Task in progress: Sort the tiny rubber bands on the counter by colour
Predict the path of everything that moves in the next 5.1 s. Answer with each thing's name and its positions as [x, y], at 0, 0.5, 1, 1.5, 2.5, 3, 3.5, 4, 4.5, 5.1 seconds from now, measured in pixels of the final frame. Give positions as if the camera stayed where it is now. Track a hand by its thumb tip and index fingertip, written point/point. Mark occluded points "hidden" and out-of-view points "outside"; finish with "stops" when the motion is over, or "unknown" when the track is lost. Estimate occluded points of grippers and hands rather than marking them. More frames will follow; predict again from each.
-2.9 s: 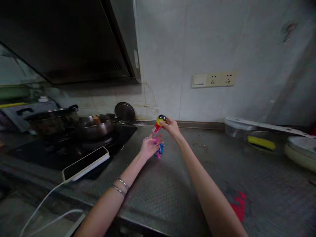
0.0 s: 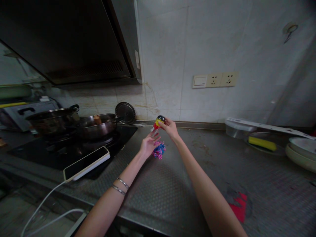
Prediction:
left hand: [155, 140]/[155, 132] [157, 146]/[158, 130] [156, 143]/[156, 131] [155, 141]/[156, 136] [159, 147]/[161, 134] [156, 137]/[158, 134] [154, 139]/[155, 138] [155, 141]/[156, 135] [157, 145]/[160, 132] [154, 135]/[156, 134]

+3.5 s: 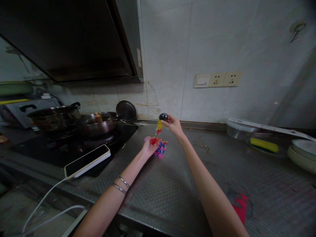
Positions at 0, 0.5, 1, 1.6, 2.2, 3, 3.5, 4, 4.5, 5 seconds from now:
left hand: [155, 138]/[155, 137] [156, 140]/[156, 134] [158, 144]/[160, 131] [154, 134]/[156, 134] [156, 139]/[156, 133] [157, 143]/[158, 131] [156, 140]/[155, 135] [156, 141]/[157, 131] [157, 143]/[158, 132] [156, 141]/[156, 137]
right hand: [162, 122]/[163, 114] [161, 122]/[162, 114] [159, 123]/[158, 119] [162, 120]/[164, 114] stops

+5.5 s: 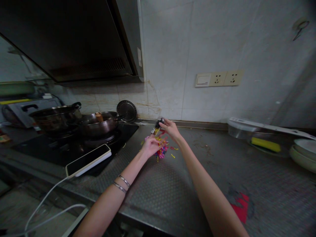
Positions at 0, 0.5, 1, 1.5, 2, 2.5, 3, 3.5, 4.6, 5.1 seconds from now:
left hand: [159, 142]/[160, 131] [156, 140]/[156, 133] [156, 143]/[154, 136] [157, 141]/[156, 129] [158, 140]/[158, 132] [156, 141]/[156, 137] [156, 139]/[157, 135] [158, 139]/[159, 137] [157, 141]/[158, 133] [158, 138]/[157, 133]
right hand: [160, 123]/[160, 119] [159, 123]/[161, 116] stops

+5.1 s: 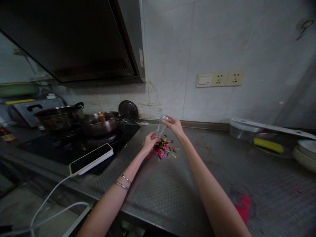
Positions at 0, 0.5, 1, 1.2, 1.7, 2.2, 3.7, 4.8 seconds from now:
small clear plastic bottle: [162, 125] [163, 127] [168, 129] [166, 130] [164, 129] [160, 131] [151, 135] [151, 134]
pink bottle cap: hidden hidden [149, 138] [149, 138] [144, 134] [149, 132] [150, 126] [150, 127]
left hand: [160, 138]/[158, 133] [155, 138]/[156, 130] [152, 140]/[151, 134] [152, 140]/[151, 136] [150, 135]/[147, 132] [148, 130]/[148, 129] [150, 128]/[149, 125] [149, 129]/[150, 126]
right hand: [163, 121]/[165, 116] [165, 121]/[169, 115] [170, 121]/[173, 120] [169, 122]/[173, 120] [169, 125]/[169, 126] [164, 129]/[165, 129] [151, 148]/[152, 141] [150, 147]/[151, 138]

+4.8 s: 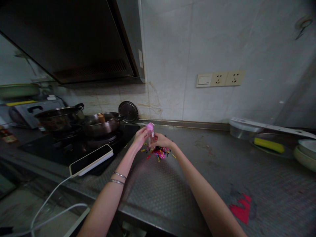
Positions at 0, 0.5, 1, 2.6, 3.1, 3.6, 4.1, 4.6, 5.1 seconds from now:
small clear plastic bottle: [151, 135] [152, 134] [168, 123] [163, 128] stops
pink bottle cap: [150, 127] [152, 125] [168, 116] [163, 120] stops
bunch of tiny colourful rubber bands: [159, 152] [159, 152] [159, 152] [159, 152] [159, 152] [157, 151] [155, 150] stops
left hand: [149, 129]/[150, 127] [146, 127]/[148, 127] [144, 128]/[145, 129] [144, 129]/[146, 129] [152, 137]/[151, 135] [158, 148]/[159, 140] [151, 142]/[151, 141] [139, 136]/[139, 134] [139, 134]/[141, 137]
right hand: [150, 147]/[151, 139] [151, 145]/[151, 136] [165, 130]/[167, 125] [161, 133]/[163, 128] [168, 131]/[170, 127] [157, 148]/[155, 143] [158, 147]/[156, 141] [157, 128]/[159, 133] [156, 128]/[157, 131]

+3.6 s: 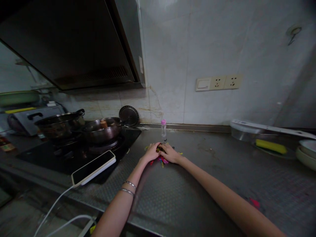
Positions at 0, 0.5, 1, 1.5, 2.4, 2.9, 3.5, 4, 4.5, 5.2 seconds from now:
bunch of tiny colourful rubber bands: [160, 155] [158, 154] [158, 152] [156, 152] [158, 152] [158, 152] [157, 154] [156, 153] [155, 153] [150, 151]
left hand: [160, 152]/[161, 144] [153, 146]/[153, 145] [141, 140]/[141, 138] [141, 138]/[143, 141] [152, 142]/[151, 143] [159, 157]/[161, 156] [157, 147]/[159, 148] [159, 144]/[160, 144] [159, 144]/[161, 144] [191, 163]/[189, 155]
right hand: [160, 152]/[158, 147] [160, 151]/[158, 145] [159, 131]/[161, 136] [158, 132]/[159, 134] [172, 146]/[170, 144] [169, 154]/[168, 152] [175, 154]/[178, 156] [176, 159]/[176, 158] [168, 157]/[164, 151] [215, 161]/[209, 159]

